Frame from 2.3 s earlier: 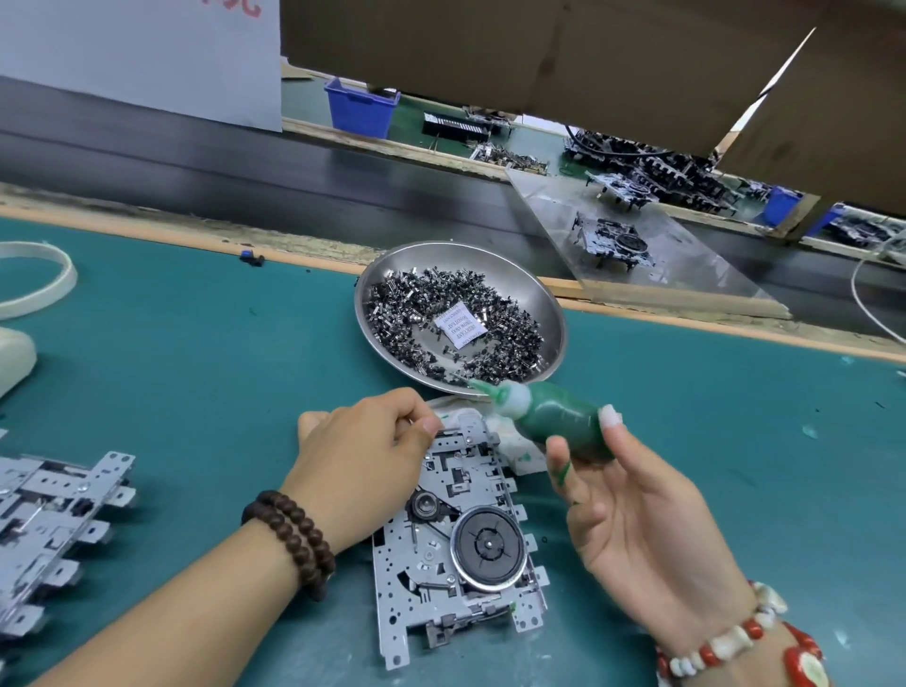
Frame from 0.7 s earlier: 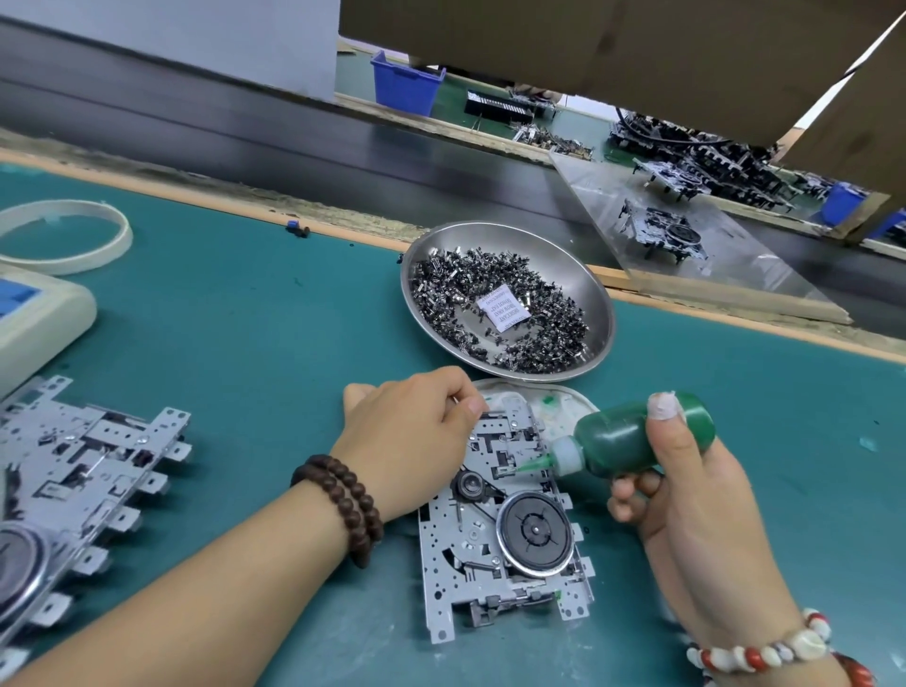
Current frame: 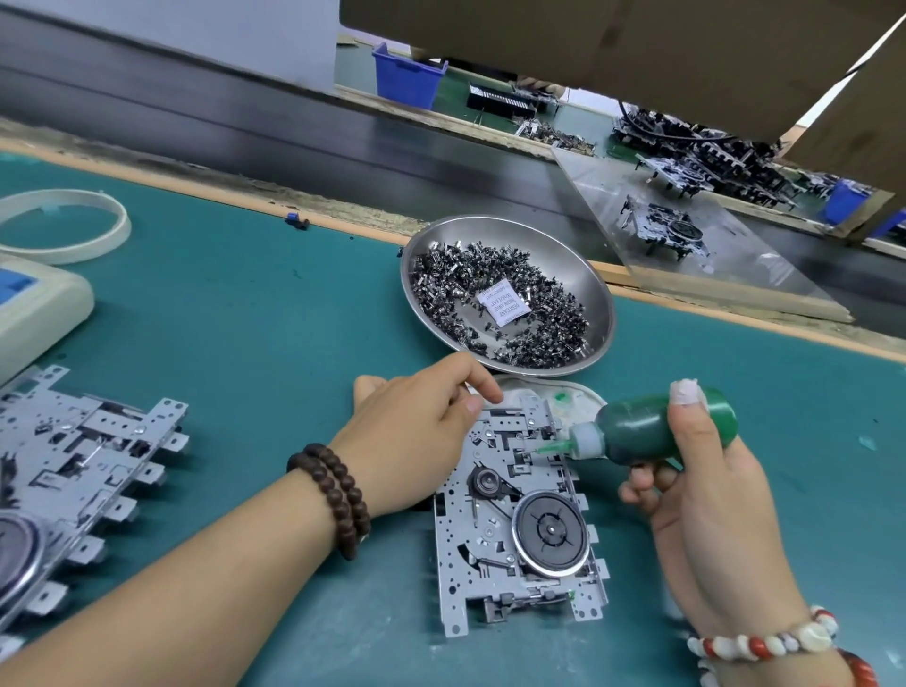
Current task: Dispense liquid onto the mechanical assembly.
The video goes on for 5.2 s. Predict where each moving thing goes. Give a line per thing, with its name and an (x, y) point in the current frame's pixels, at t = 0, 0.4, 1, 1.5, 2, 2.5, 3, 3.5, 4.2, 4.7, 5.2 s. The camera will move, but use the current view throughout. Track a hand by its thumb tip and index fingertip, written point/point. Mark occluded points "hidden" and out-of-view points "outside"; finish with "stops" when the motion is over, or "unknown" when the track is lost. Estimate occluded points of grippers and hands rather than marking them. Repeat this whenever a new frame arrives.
green squeeze bottle: (651, 428) (662, 429) (652, 434) (644, 432) (655, 429) (648, 432) (624, 453) stops
right hand: (686, 393)/(640, 407) (700, 392)/(654, 399) (691, 396)/(636, 406) (696, 387)/(624, 405) (690, 394)/(632, 407) (690, 398)/(625, 410) (662, 423)/(609, 428) (646, 429)/(609, 436) (645, 427)/(617, 444) (657, 429)/(618, 434) (653, 429)/(615, 431)

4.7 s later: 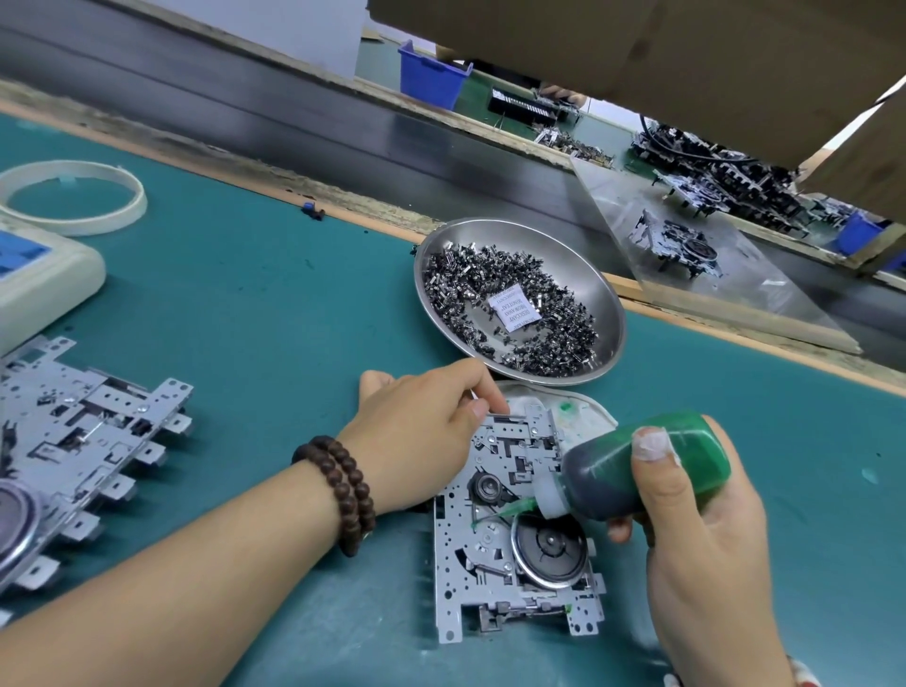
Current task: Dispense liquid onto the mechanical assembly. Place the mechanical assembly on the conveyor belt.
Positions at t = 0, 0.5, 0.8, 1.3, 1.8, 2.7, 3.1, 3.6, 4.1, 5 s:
green squeeze bottle: (633, 467) (632, 468) (637, 468) (628, 466) (624, 411) (624, 387) (611, 387) (569, 413) (572, 446) (572, 446)
metal cassette mechanism with flywheel: (515, 524) (515, 524) (515, 524) (515, 524) (515, 524) (487, 521) (458, 491) (464, 406) (538, 303) (720, 321)
left hand: (478, 378)/(498, 412) (478, 377)/(498, 412) (479, 376)/(497, 411) (477, 375)/(495, 411) (459, 369)/(460, 356) (431, 494)/(447, 443) (408, 479)/(446, 453) (403, 419)/(433, 350) (489, 284)/(496, 242) (710, 255)/(700, 238)
right hand: (673, 447)/(627, 449) (669, 447)/(624, 446) (675, 443)/(626, 448) (669, 447)/(622, 447) (714, 417)/(673, 405) (699, 435)/(675, 404) (727, 428)/(680, 413) (597, 453)/(633, 430) (876, 458)/(782, 385) (801, 333)/(760, 356)

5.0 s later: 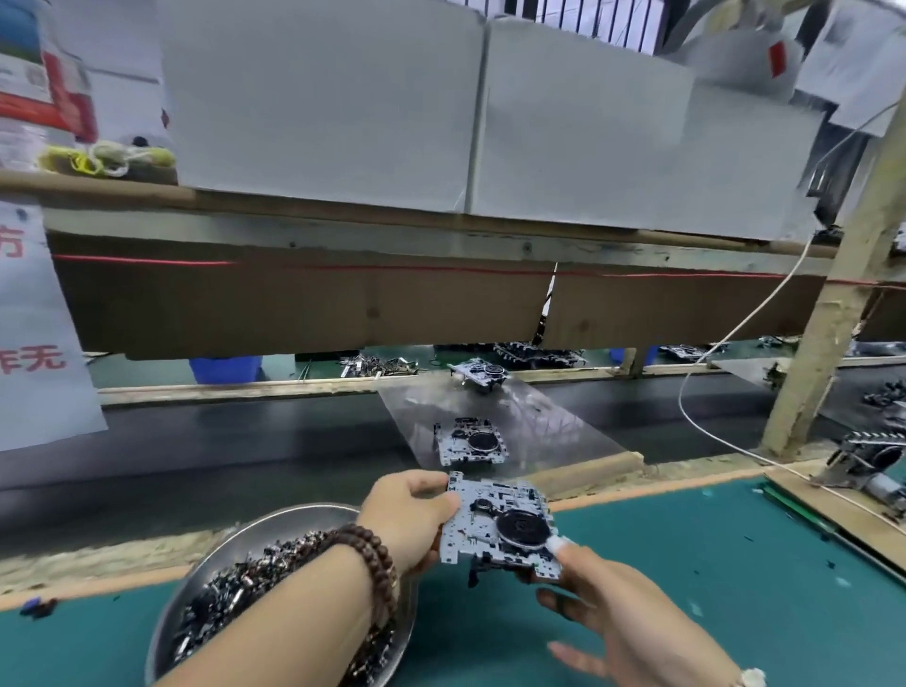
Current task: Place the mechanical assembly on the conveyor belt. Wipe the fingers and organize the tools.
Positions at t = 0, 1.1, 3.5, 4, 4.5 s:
metal cassette mechanism with flywheel: (500, 525) (533, 436) stops
left hand: (452, 484)/(447, 463) (385, 497)/(411, 484) unknown
right hand: (537, 538)/(527, 564) (592, 416)/(584, 440) unknown

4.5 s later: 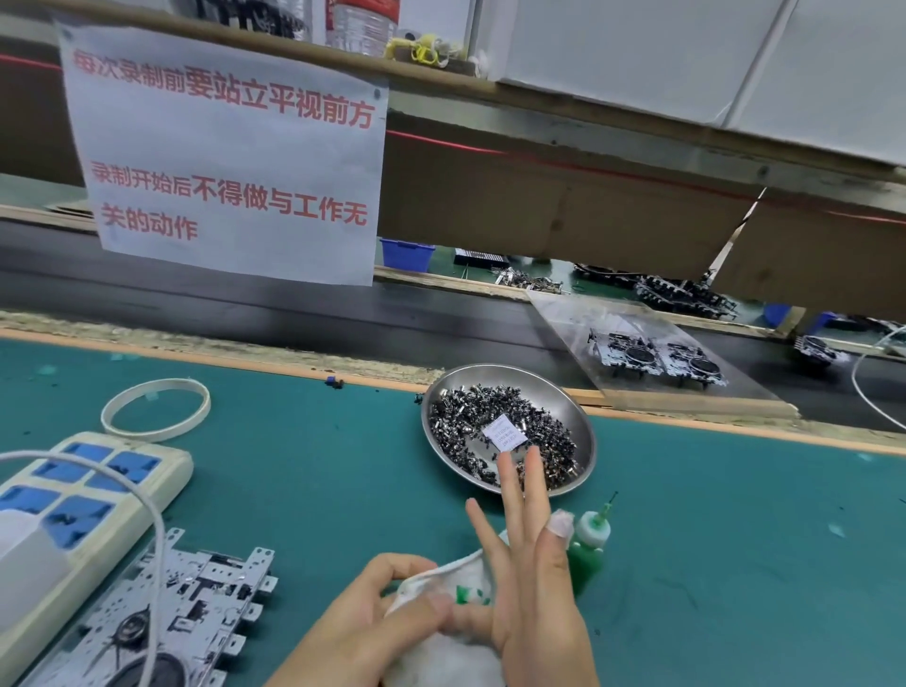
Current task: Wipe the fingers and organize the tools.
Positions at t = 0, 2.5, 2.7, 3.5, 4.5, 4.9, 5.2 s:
green squeeze bottle: (585, 554) (585, 554) (585, 554) (585, 554) (559, 569) (581, 535) (572, 548)
green-stained white cloth: (450, 623) hidden (451, 601) (436, 575) (454, 565) (399, 478) (373, 465)

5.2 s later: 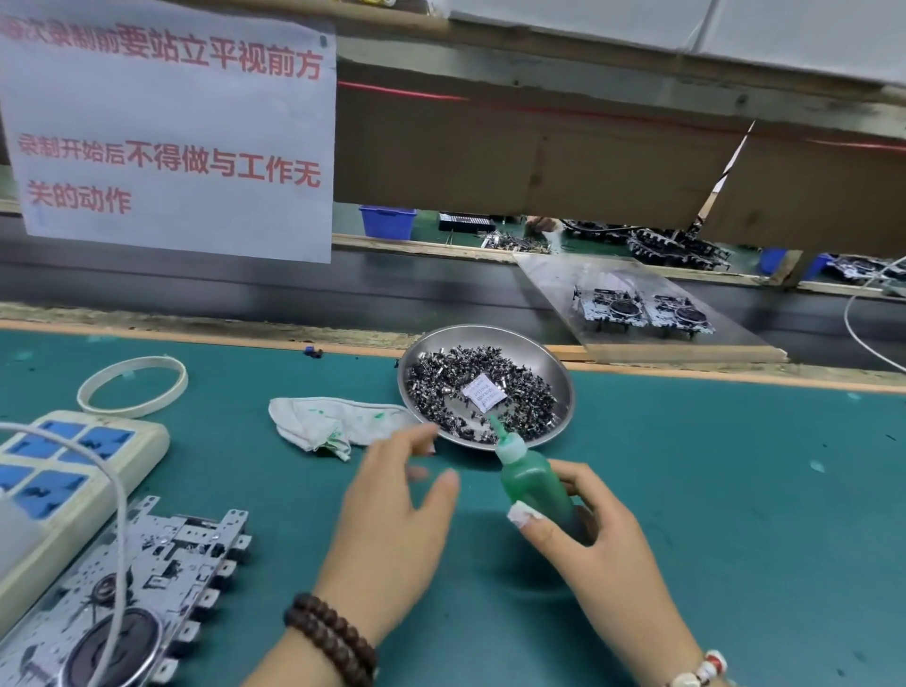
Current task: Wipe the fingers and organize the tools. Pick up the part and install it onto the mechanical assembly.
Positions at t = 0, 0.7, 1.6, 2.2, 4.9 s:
green squeeze bottle: (538, 492) (531, 505) (524, 484) (520, 493) (584, 452)
metal cassette mechanism with flywheel: (127, 606) (127, 606) (127, 606) (153, 583) hidden
left hand: (451, 467)/(445, 427) (539, 514)/(522, 483) (236, 608)/(230, 555) (231, 599)/(149, 493) unknown
right hand: (495, 516)/(513, 477) (496, 562)/(512, 476) (556, 516)/(522, 491) (543, 524)/(519, 491) unknown

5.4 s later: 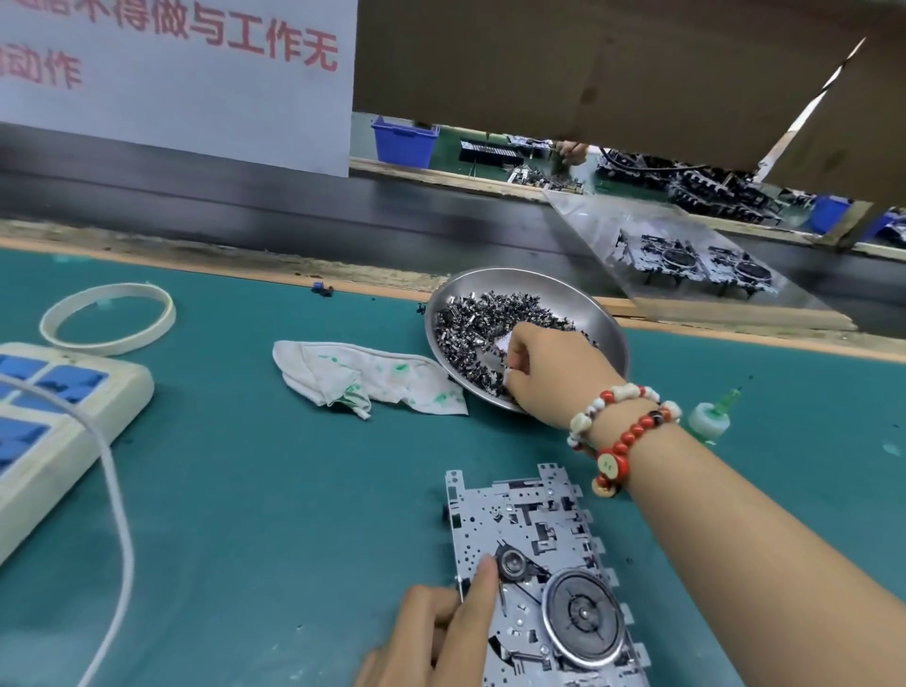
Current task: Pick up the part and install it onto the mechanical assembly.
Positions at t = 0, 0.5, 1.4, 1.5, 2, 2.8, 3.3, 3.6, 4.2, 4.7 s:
small black metal part: (507, 377) (573, 422) (574, 498) (573, 497) (560, 498) (559, 499) (560, 496) (559, 497) (562, 496) hidden
left hand: (529, 587)/outside (549, 642)/(530, 560) (571, 470)/(562, 490) (568, 473)/(557, 496) (563, 473)/(554, 490) (554, 474)/(556, 496) (556, 472)/(557, 493) (560, 472)/(556, 490) (559, 478)/(564, 497) (556, 491)/(585, 498)
right hand: (509, 362)/(509, 362) (575, 424)/(576, 450) (572, 496)/(569, 493) (579, 486)/(567, 492) (552, 500)/(559, 495) (553, 500)/(563, 514) (553, 498)/(565, 512) (554, 502)/(558, 508) (556, 506)/(555, 489) (554, 497)/(564, 476)

